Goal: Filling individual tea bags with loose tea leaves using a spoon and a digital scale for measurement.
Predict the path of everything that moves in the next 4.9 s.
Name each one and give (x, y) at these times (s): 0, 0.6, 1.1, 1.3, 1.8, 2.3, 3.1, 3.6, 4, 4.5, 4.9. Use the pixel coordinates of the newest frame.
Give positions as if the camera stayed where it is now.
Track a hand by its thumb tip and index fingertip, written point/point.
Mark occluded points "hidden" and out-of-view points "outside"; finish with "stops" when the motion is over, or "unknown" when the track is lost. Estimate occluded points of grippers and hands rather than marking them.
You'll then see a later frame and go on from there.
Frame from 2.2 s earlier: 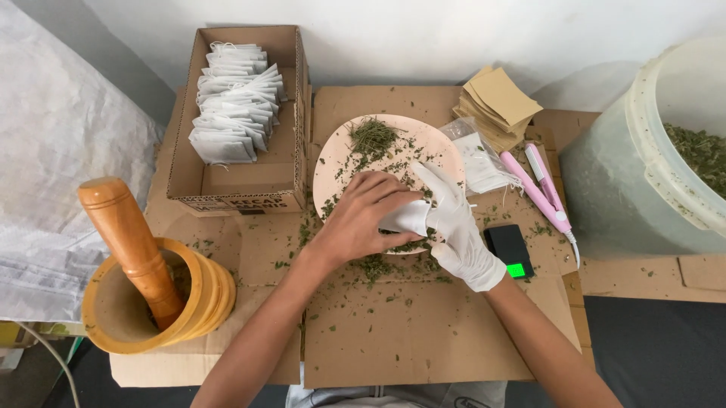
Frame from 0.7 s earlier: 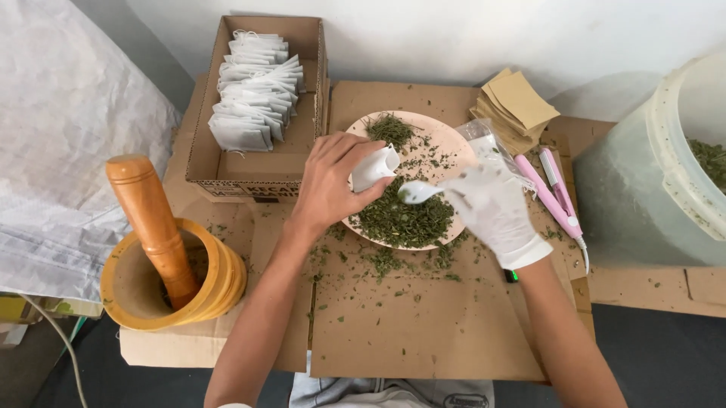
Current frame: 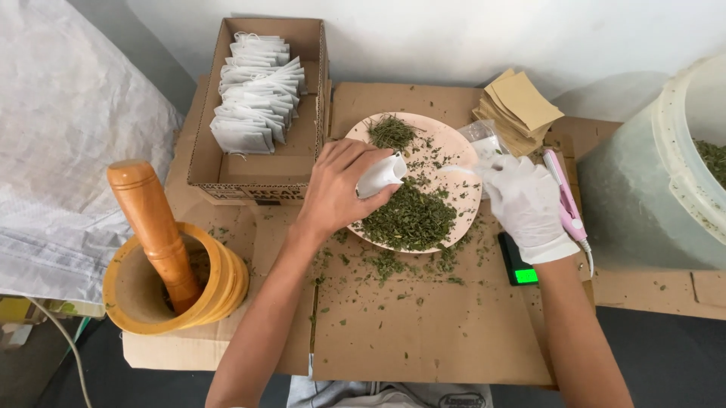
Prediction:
white tea bag: (381, 175) (384, 177) (383, 177) (383, 177) (384, 176) (384, 175) (385, 177) (386, 177) (385, 177) (397, 186) (407, 198)
white plastic spoon: (468, 170) (457, 191) (463, 162) (436, 183) (446, 195) (434, 189) (439, 187) (463, 196) (442, 189) (476, 175) (466, 186)
left hand: (396, 185)/(391, 154) (398, 186)/(393, 156) (396, 189)/(393, 158) (396, 188)/(392, 157) (395, 187)/(393, 157) (398, 187)/(393, 158) (397, 189)/(395, 158) (399, 189)/(396, 158) (398, 190)/(394, 157) (408, 201)/(405, 167) (418, 212)/(415, 180)
right hand: (487, 179)/(485, 179) (467, 201)/(467, 184) (486, 163)/(482, 158) (451, 181)/(449, 183) (460, 180)/(453, 188) (454, 180)/(446, 188) (460, 175)/(449, 179) (474, 172)/(470, 177) (456, 176)/(448, 185) (505, 158)/(490, 164) (498, 171)/(480, 180)

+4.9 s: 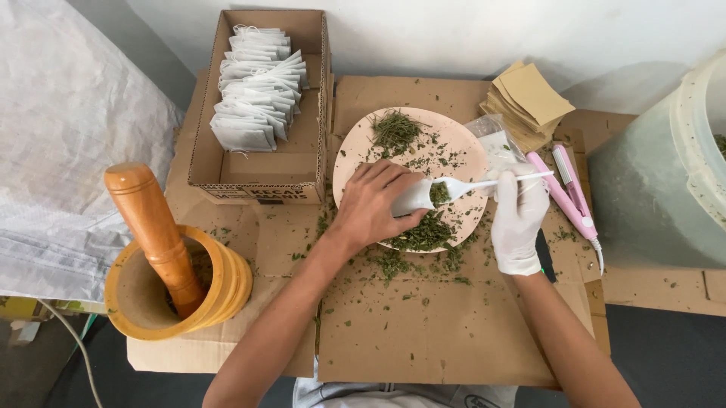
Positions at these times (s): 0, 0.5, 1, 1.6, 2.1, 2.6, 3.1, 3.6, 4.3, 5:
white tea bag: (413, 197) (424, 198) (391, 168) (390, 167) (390, 168) (393, 173) (408, 189) (419, 193) (387, 164) (387, 165)
white plastic spoon: (474, 185) (455, 207) (439, 190) (472, 166) (459, 189) (462, 179) (480, 177) (444, 207) (429, 190) (470, 183)
left hand: (424, 212)/(421, 178) (424, 208)/(427, 178) (400, 179)/(393, 146) (399, 179)/(391, 146) (399, 180)/(392, 148) (403, 185)/(396, 151) (419, 202)/(415, 170) (419, 205)/(420, 176) (397, 175)/(386, 143) (399, 176)/(388, 143)
right hand: (509, 169)/(489, 179) (450, 210)/(458, 206) (461, 178)/(452, 183) (488, 164)/(483, 162) (473, 173)/(464, 183) (487, 164)/(475, 171) (509, 162)/(494, 171) (441, 206)/(442, 204) (449, 187)/(438, 186) (489, 168)/(482, 175)

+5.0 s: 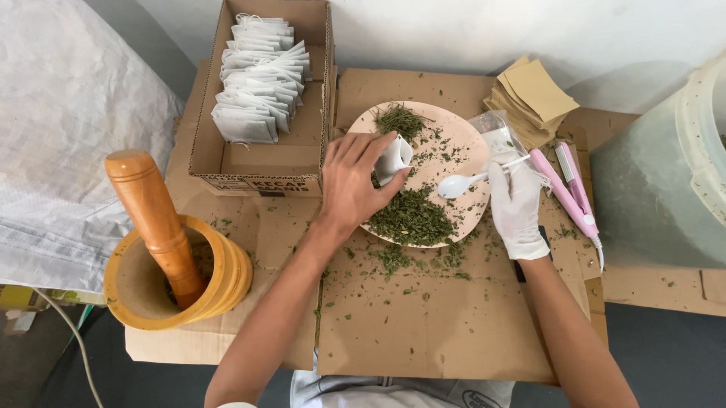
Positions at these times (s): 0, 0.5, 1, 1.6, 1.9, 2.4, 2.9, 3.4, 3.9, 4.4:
white tea bag: (392, 159) (394, 160) (417, 186) (424, 194) (426, 191) (421, 177) (409, 164) (419, 155) (413, 166) (414, 174)
white plastic spoon: (475, 178) (449, 180) (494, 174) (465, 196) (472, 190) (490, 167) (442, 196) stops
left hand: (404, 170)/(394, 136) (404, 171)/(395, 137) (426, 200)/(422, 168) (431, 204)/(430, 175) (424, 186)/(432, 173) (407, 166)/(415, 162) (389, 152)/(396, 148) (396, 154)/(405, 149) (410, 167)/(411, 159) (419, 172)/(416, 173)
right hand: (495, 164)/(487, 171) (474, 167)/(459, 172) (532, 159)/(516, 168) (477, 193)/(469, 194) (488, 186)/(475, 185) (524, 173)/(505, 171) (448, 180)/(463, 156) (430, 154)/(438, 151) (431, 159)/(435, 152) (433, 166)/(433, 156)

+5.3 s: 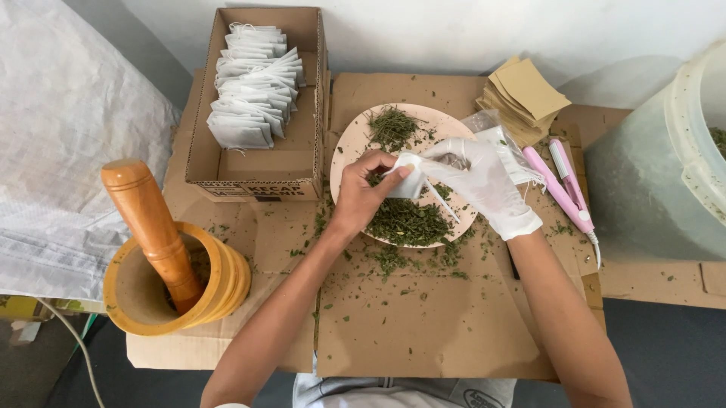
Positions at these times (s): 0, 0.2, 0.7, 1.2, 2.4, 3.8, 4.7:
white tea bag: (406, 177) (407, 173) (415, 169) (420, 164) (420, 180) (551, 235) (550, 239)
left hand: (407, 168)/(407, 169) (413, 176)/(414, 173) (419, 196)/(419, 171) (414, 178)/(422, 165) (412, 178)/(418, 173) (523, 223)/(521, 223) (522, 204)/(522, 199)
right hand: (416, 166)/(419, 155) (420, 164)/(422, 154) (427, 149)/(428, 152) (442, 150)/(445, 143) (431, 167)/(427, 158) (574, 240)/(580, 233) (609, 244)/(610, 242)

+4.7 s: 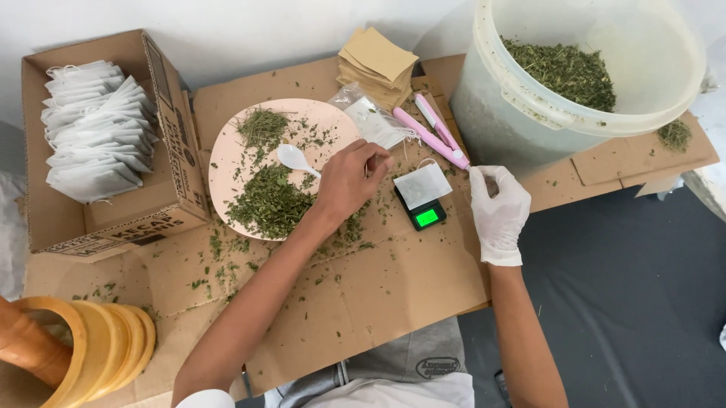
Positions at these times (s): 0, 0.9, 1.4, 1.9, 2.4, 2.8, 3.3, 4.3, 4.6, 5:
white tea bag: (422, 185) (422, 185) (408, 176) (281, 184) (241, 166) (240, 169) (238, 170) (234, 164) (226, 161) (238, 164)
white plastic spoon: (306, 168) (306, 168) (306, 168) (306, 168) (304, 170) (357, 161) (314, 164) (294, 155) (289, 156) (309, 141)
left hand: (386, 162)/(387, 158) (383, 163)/(383, 160) (355, 160)/(355, 145) (271, 173)/(283, 178) (231, 166)/(236, 170) (237, 168)/(242, 168) (224, 168)/(243, 172) (209, 158)/(238, 162) (199, 158)/(231, 160) (214, 161)/(241, 164)
right hand: (475, 173)/(475, 170) (475, 173)/(474, 174) (432, 173)/(430, 170) (287, 168)/(287, 165) (317, 175)/(321, 174) (362, 146)/(374, 148) (320, 156)/(323, 156) (299, 151)/(303, 151) (293, 151)/(296, 153) (318, 137)/(319, 137)

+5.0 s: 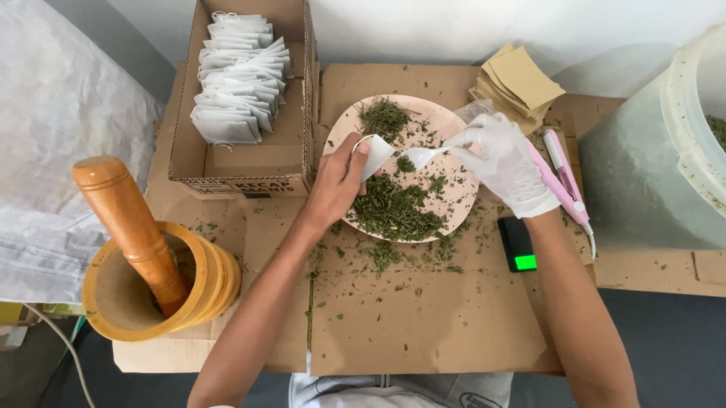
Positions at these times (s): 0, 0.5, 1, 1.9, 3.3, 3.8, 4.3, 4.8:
white tea bag: (375, 155) (385, 162) (389, 168) (396, 175) (392, 158) (399, 152) (414, 155) (420, 166)
white plastic spoon: (439, 150) (455, 136) (455, 137) (451, 150) (463, 132) (434, 186) stops
left hand: (360, 147)/(376, 155) (370, 148)/(392, 165) (390, 164)/(391, 174) (404, 169)/(408, 174) (374, 149)/(395, 160) (374, 151)/(403, 158) (414, 155)/(420, 144) (434, 172)/(431, 168)
right hand: (452, 149)/(453, 149) (475, 138)/(476, 129) (473, 137)/(475, 130) (469, 149)/(468, 150) (477, 137)/(482, 127) (426, 153)/(421, 143) (433, 151)/(440, 144) (442, 161)/(447, 157)

